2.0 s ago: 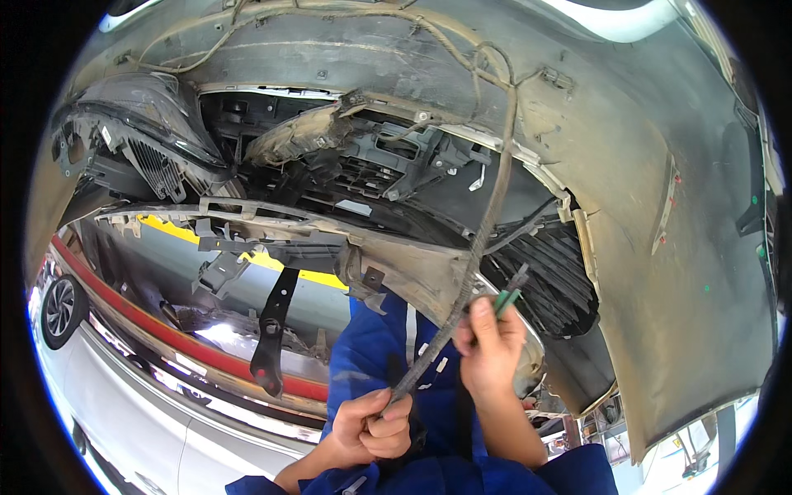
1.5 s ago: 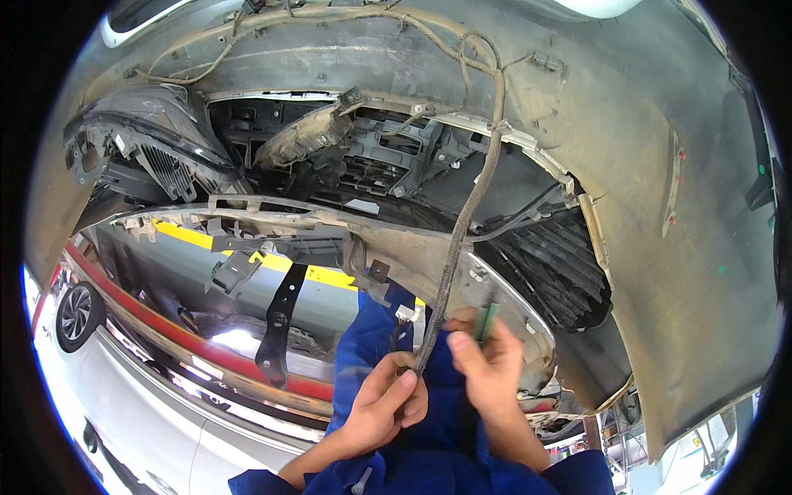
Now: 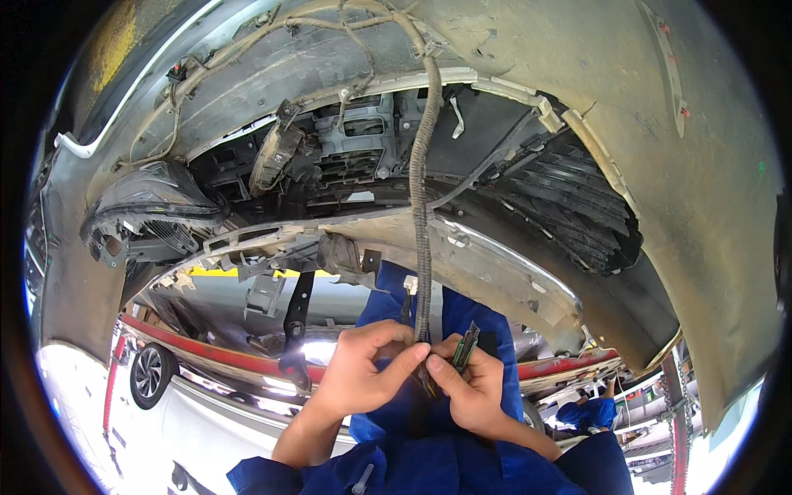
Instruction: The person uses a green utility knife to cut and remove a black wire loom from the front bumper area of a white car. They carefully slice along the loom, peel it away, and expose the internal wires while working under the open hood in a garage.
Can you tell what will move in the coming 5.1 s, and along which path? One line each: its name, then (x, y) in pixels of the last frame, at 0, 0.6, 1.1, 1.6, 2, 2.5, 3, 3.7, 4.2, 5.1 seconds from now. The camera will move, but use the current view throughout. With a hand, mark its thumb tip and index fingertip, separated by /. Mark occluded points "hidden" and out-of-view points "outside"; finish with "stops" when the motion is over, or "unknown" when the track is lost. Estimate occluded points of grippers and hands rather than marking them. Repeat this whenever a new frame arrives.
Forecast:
green utility knife: (465, 348) (482, 371) (483, 354) (490, 328) (486, 373) (561, 379) (465, 436) (708, 409) (773, 225) (631, 400)
black corrugated wire loom: (421, 235) (413, 264) (430, 249) (446, 252) (447, 245) (524, 319) (433, 402) (291, 433) (343, 313) (501, 235)
left hand: (424, 351)/(414, 348) (424, 375)/(416, 370) (437, 386)/(429, 385) (436, 367)/(432, 376) (439, 360)/(435, 350) (448, 440)/(462, 420) (435, 446)/(428, 418) (232, 391)/(226, 369) (216, 307)/(213, 298) (455, 269)/(435, 254)
right hand: (430, 360)/(424, 357) (444, 379)/(433, 382) (431, 371)/(441, 365) (464, 339)/(447, 355) (443, 393)/(456, 374) (537, 384)/(520, 386) (432, 439)/(442, 430) (686, 407)/(692, 413) (759, 228)/(763, 216) (602, 418)/(605, 410)

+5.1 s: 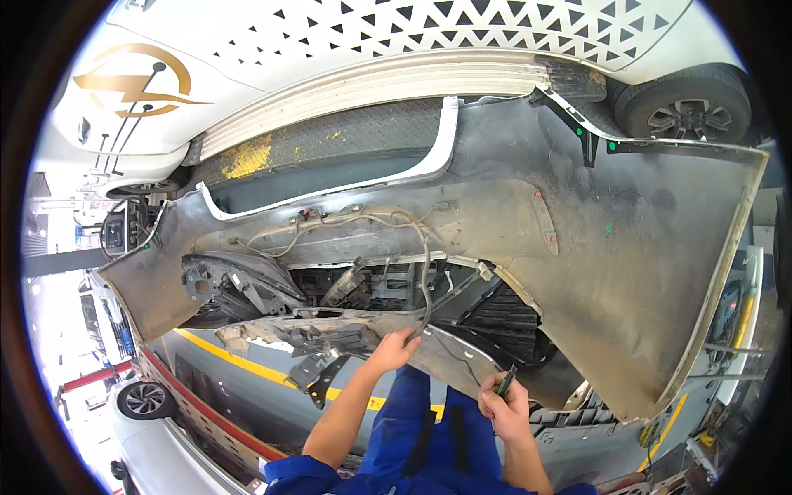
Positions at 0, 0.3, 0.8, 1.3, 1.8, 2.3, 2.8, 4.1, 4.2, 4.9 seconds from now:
green utility knife: (505, 384) (426, 397) (423, 317) (405, 287) (408, 258) (448, 289) (471, 321) (397, 321) (397, 321) (395, 330)
black corrugated wire loom: (427, 303) (376, 301) (415, 300) (415, 305) (407, 284) (436, 276) (448, 297) (391, 313) stops
left hand: (420, 339)/(414, 336) (355, 324)/(376, 323) (429, 347)/(425, 333) (431, 359)/(418, 327) (417, 354)/(407, 320) (436, 308)/(446, 309) (437, 334)/(446, 325) (377, 347)/(392, 347) (377, 347)/(392, 347) (377, 345)/(388, 353)
right hand: (483, 392)/(484, 386) (415, 398)/(417, 398) (406, 329)/(405, 313) (399, 298)/(411, 301) (407, 273)/(415, 279) (448, 292)/(449, 299) (474, 325)/(464, 331) (406, 309)/(389, 308) (407, 308)/(389, 308) (405, 320)/(390, 316)

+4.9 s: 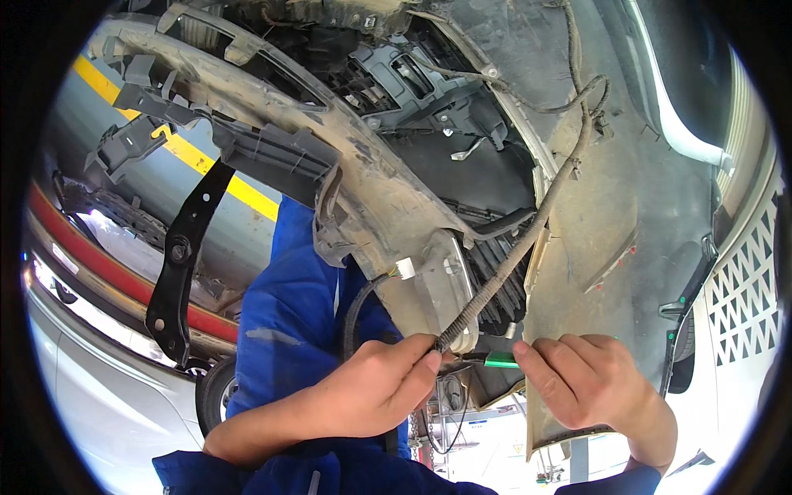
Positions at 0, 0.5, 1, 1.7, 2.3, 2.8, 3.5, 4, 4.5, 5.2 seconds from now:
green utility knife: (501, 360) (497, 356) (501, 340) (554, 327) (475, 348) (486, 363) (485, 363) (489, 355) (528, 373) (606, 348)
black corrugated wire loom: (493, 285) (496, 284) (494, 281) (500, 277) (496, 285) (491, 296) (493, 299) (486, 295) (501, 291) (517, 287)
left hand: (437, 358)/(438, 365) (440, 364)/(435, 360) (438, 372)/(430, 364) (441, 370)/(433, 372) (440, 360)/(439, 352) (446, 362)/(443, 347) (440, 364)/(450, 340) (443, 365)/(443, 347) (445, 369)/(448, 348) (440, 355)/(439, 336)
right hand: (538, 370)/(524, 341) (542, 362)/(519, 335) (552, 340)/(515, 314) (569, 317)/(564, 304) (450, 365)/(450, 346) (487, 375)/(496, 346) (503, 380)/(496, 346) (509, 363)/(500, 338) (478, 390)/(496, 365) (559, 365)/(578, 371)

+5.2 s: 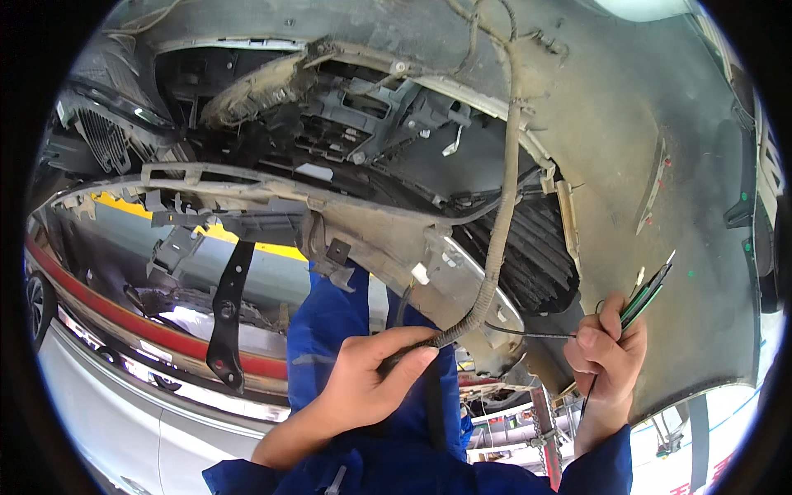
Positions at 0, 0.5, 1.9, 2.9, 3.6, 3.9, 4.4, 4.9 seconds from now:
green utility knife: (642, 298) (460, 410) (490, 300) (464, 172) (528, 42) (570, 175) (462, 352) (717, 247)
black corrugated wire loom: (495, 260) (493, 235) (456, 222) (411, 173) (447, 172) (454, 181) (456, 211) (480, 208)
left hand: (427, 350)/(427, 332) (469, 330)/(482, 309) (417, 314)/(417, 318) (335, 295)/(347, 353) (331, 308)/(348, 359) (373, 310)/(416, 329) (442, 314)/(441, 288) (357, 267)/(376, 269)
right hand: (579, 336)/(614, 336) (411, 407)/(437, 417) (550, 314)/(509, 271) (530, 169)/(477, 136) (567, 88)/(534, 37) (536, 181)/(542, 193) (420, 365)/(442, 353) (685, 233)/(693, 258)

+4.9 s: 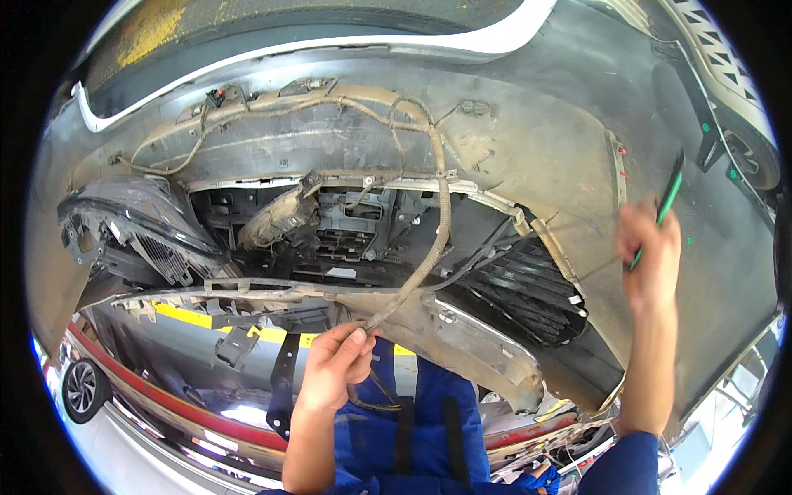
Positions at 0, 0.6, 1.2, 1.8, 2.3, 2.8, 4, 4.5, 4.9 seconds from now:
green utility knife: (667, 204) (647, 126) (457, 402) (500, 208) (450, 231) (448, 223) (495, 217) (441, 235) (459, 237)
black corrugated wire loom: (421, 272) (424, 251) (439, 221) (411, 230) (400, 231) (403, 232) (400, 219) (419, 236) (425, 240)
left hand: (361, 331)/(378, 332) (350, 313)/(358, 312) (445, 245)/(432, 226) (410, 249)/(411, 250) (399, 244)/(404, 249) (399, 245)/(403, 255) (384, 237)/(400, 254) (399, 253)/(401, 260) (409, 246)/(418, 256)
right hand: (626, 213)/(647, 230) (618, 138)/(641, 146) (409, 416)/(435, 423) (511, 236)/(507, 206) (487, 240)/(449, 210) (490, 229)/(453, 203) (476, 220)/(489, 214) (415, 242)/(411, 256) (431, 243)/(427, 257)

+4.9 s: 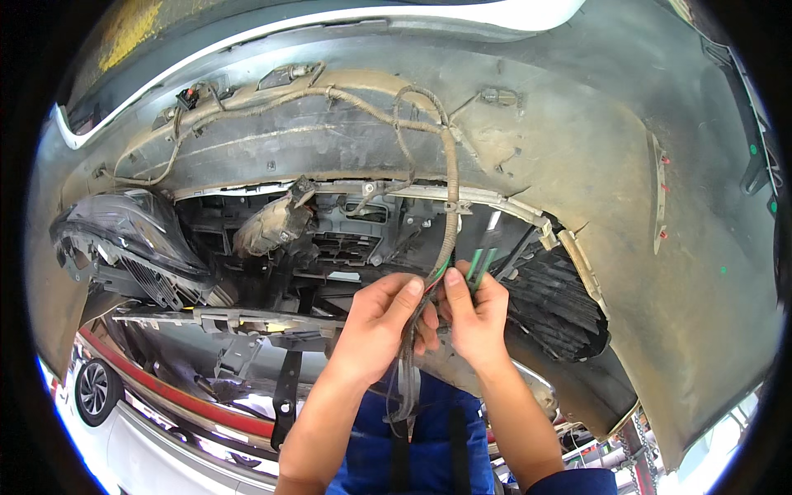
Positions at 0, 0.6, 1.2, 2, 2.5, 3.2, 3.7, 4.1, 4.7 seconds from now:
green utility knife: (479, 265) (489, 219) (547, 210) (476, 242) (432, 184) (422, 189) (407, 182) (418, 166) (416, 150)
black corrugated wire loom: (438, 270) (440, 241) (469, 245) (381, 231) (359, 184) (353, 188) stops
left hand: (417, 282)/(429, 291) (419, 244)/(429, 261) (469, 224)/(493, 227) (376, 230)/(385, 242) (344, 180)/(352, 209) unknown
right hand: (444, 273)/(439, 288) (459, 224)/(437, 230) (526, 228)/(513, 218) (482, 252)/(477, 228) (469, 202)/(455, 170) (465, 201)/(448, 169) (451, 185)/(433, 161) (457, 173)/(439, 147) (465, 137)/(451, 118)

